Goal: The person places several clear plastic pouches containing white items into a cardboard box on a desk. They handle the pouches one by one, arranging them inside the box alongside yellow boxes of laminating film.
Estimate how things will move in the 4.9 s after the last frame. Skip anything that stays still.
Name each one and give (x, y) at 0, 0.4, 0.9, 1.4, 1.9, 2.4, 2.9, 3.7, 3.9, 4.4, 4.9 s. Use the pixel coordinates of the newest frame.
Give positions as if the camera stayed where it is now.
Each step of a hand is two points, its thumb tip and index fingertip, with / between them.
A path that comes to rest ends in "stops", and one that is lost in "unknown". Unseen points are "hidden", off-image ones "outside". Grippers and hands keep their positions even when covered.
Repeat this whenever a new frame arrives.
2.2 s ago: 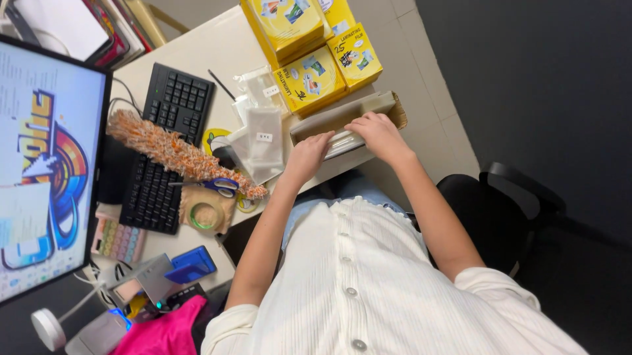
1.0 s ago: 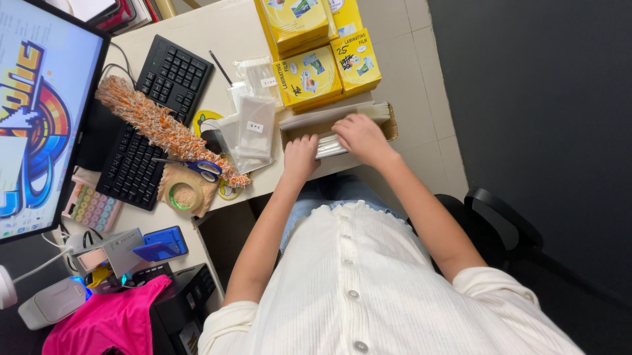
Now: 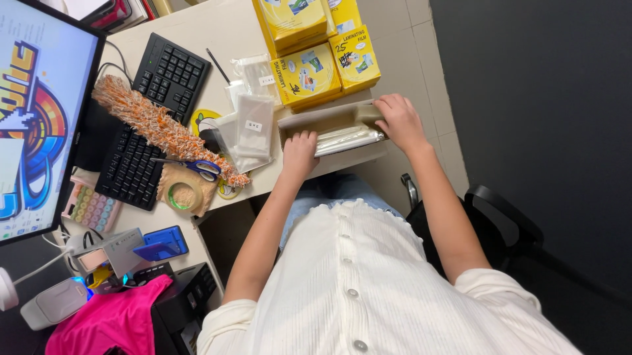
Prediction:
open cardboard box: (337, 127) (336, 127) (336, 127) (336, 127) (335, 129) (339, 131) (339, 142) (342, 148) (343, 147) (338, 148) (345, 149)
clear plastic pouch pack with white label: (254, 127) (254, 127) (254, 127) (254, 127) (254, 127) (254, 127) (254, 132) (240, 147) (239, 151) (323, 157) (319, 157)
left hand: (314, 158)/(312, 140) (314, 156)/(312, 139) (314, 157)/(313, 135) (314, 160)/(316, 117) (315, 162)/(314, 115) (313, 161)/(311, 128) (328, 153)/(322, 128) (329, 161)/(326, 134) (322, 157)/(325, 136) (318, 183)/(314, 135) (318, 179)/(307, 140)
right hand: (378, 124)/(374, 102) (379, 121)/(382, 109) (384, 120)/(396, 114) (381, 123)/(393, 96) (376, 116)/(383, 103) (306, 130)/(303, 126) (252, 142)/(244, 139) (254, 160)/(250, 159) (264, 170)/(242, 167) (345, 155)/(332, 147) (330, 154)/(324, 151)

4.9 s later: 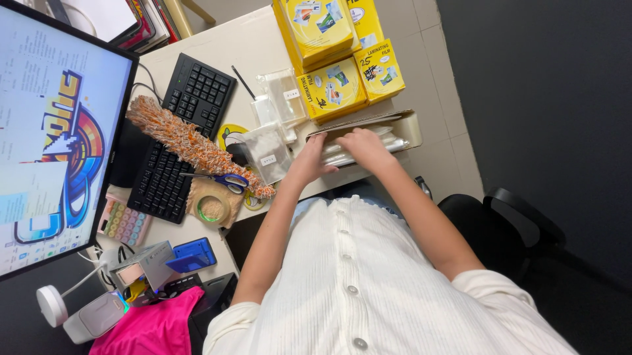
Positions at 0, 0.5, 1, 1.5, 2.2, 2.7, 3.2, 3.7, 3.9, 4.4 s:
clear plastic pouch pack with white label: (336, 148) (333, 143) (356, 127) (361, 116) stops
wide clear plastic pouch pack: hidden hidden hidden (359, 135) (371, 154) (365, 156) (350, 143) hidden hidden hidden
left hand: (337, 171)/(324, 133) (334, 166)/(326, 143) (338, 141)/(339, 128) (332, 141)/(343, 138) (336, 127)/(337, 129) (340, 145)/(340, 141) (326, 146)/(341, 136) (346, 142)/(341, 129) (344, 139)/(340, 125) (343, 140)/(341, 121)
right hand: (348, 146)/(342, 143) (342, 145)/(341, 136) (382, 136)/(380, 127) (381, 126)/(379, 121) (393, 121)/(390, 119) (395, 115)/(396, 116) (367, 136)/(377, 128) (364, 124)/(362, 120) (385, 117)/(379, 107) (377, 115)/(377, 113)

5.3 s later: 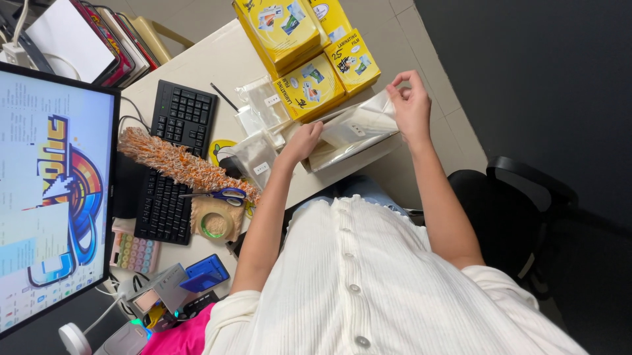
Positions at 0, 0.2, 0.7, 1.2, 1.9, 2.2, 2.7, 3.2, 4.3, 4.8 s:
clear plastic pouch pack with white label: (341, 124) (341, 124) (341, 124) (341, 124) (333, 125) (345, 126) (342, 137) (377, 103) (344, 134) (326, 141)
long clear plastic pouch pack: (359, 125) (368, 127) (360, 146) (350, 146) hidden hidden hidden hidden hidden hidden
left hand: (321, 122)/(318, 134) (327, 129)/(324, 137) (335, 145)/(331, 137) (335, 145)/(330, 137) (309, 138)/(317, 131) (319, 140)/(315, 133) (337, 167)/(329, 142) (328, 155)/(327, 152) (313, 147)/(316, 133) (320, 152)/(316, 138)
right hand: (387, 87)/(394, 84) (409, 93)/(413, 89) (393, 112)/(388, 114) (361, 133)/(370, 125) (352, 127)/(357, 117) (370, 112)/(373, 96) (365, 120)/(364, 114) (417, 96)/(411, 84) (366, 115)/(363, 113) (334, 146)/(336, 131)

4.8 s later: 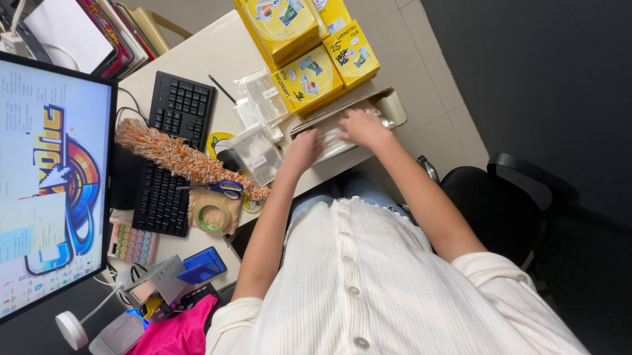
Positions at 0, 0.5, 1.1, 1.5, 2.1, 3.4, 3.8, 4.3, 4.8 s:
clear plastic pouch pack with white label: (257, 154) (259, 146) (275, 151) (313, 142) (347, 126) (352, 129) (348, 136) (353, 136) (362, 131)
left hand: (324, 144)/(321, 130) (268, 141)/(264, 135) (274, 156)/(270, 155) (289, 158)/(288, 146) (327, 145)/(335, 130) (335, 164)/(341, 123) (335, 167)/(338, 131) (343, 168)/(338, 132) (347, 149)/(349, 127)
right hand: (338, 139)/(341, 124) (329, 137)/(331, 132) (321, 139)/(314, 132) (338, 125)/(338, 124) (372, 118)/(365, 113) (350, 113)/(365, 116) (361, 132)/(349, 121) (362, 120)/(357, 116) (390, 128)/(382, 123)

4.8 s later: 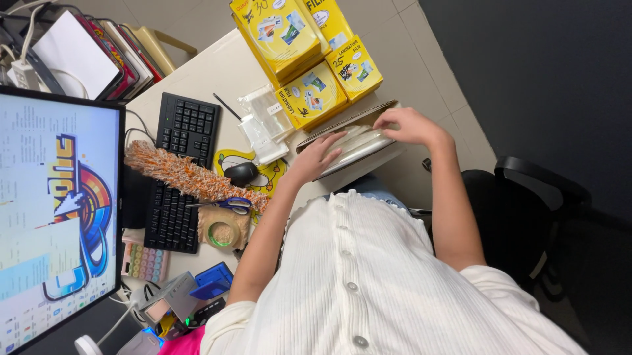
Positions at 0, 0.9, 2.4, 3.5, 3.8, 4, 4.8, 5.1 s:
clear plastic pouch pack with white label: (353, 135) (329, 123) (342, 139) hidden hidden hidden hidden hidden
medium clear plastic pouch pack: (268, 113) (268, 113) (268, 113) (268, 113) (268, 113) (270, 112) (264, 121) (316, 151)
left hand: (341, 153)/(344, 130) (305, 132)/(314, 122) (333, 153)/(320, 131) (315, 145)/(317, 138) (270, 131)/(266, 125) (280, 123)/(260, 117) (252, 125)/(249, 126) (301, 140)/(305, 130)
right hand: (384, 130)/(376, 125) (359, 133)/(358, 125) (363, 124)/(349, 122) (328, 142)/(327, 138) (329, 144)/(327, 141) (330, 150)/(323, 139) (338, 145)/(331, 131) (353, 140)/(342, 126)

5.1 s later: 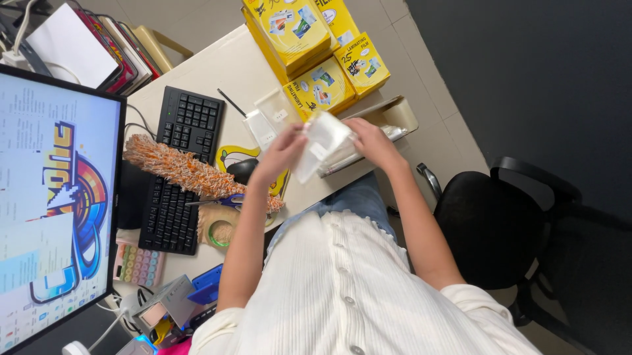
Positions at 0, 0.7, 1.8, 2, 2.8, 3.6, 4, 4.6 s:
medium clear plastic pouch pack: (319, 146) (351, 153) (339, 148) (343, 150) (336, 150) hidden hidden hidden
left hand: (302, 136)/(306, 126) (337, 148)/(340, 128) (316, 159)/(321, 143) (336, 171)/(328, 144) (330, 182)/(314, 149) (276, 149)/(261, 139) (273, 138)/(271, 136) (263, 131)/(259, 132)
right hand: (354, 137)/(343, 123) (371, 152)/(359, 146) (350, 138)/(348, 122) (349, 131)/(344, 122) (341, 132)/(352, 131) (328, 146)/(340, 152) (277, 143)/(278, 114) (278, 153)/(282, 124)

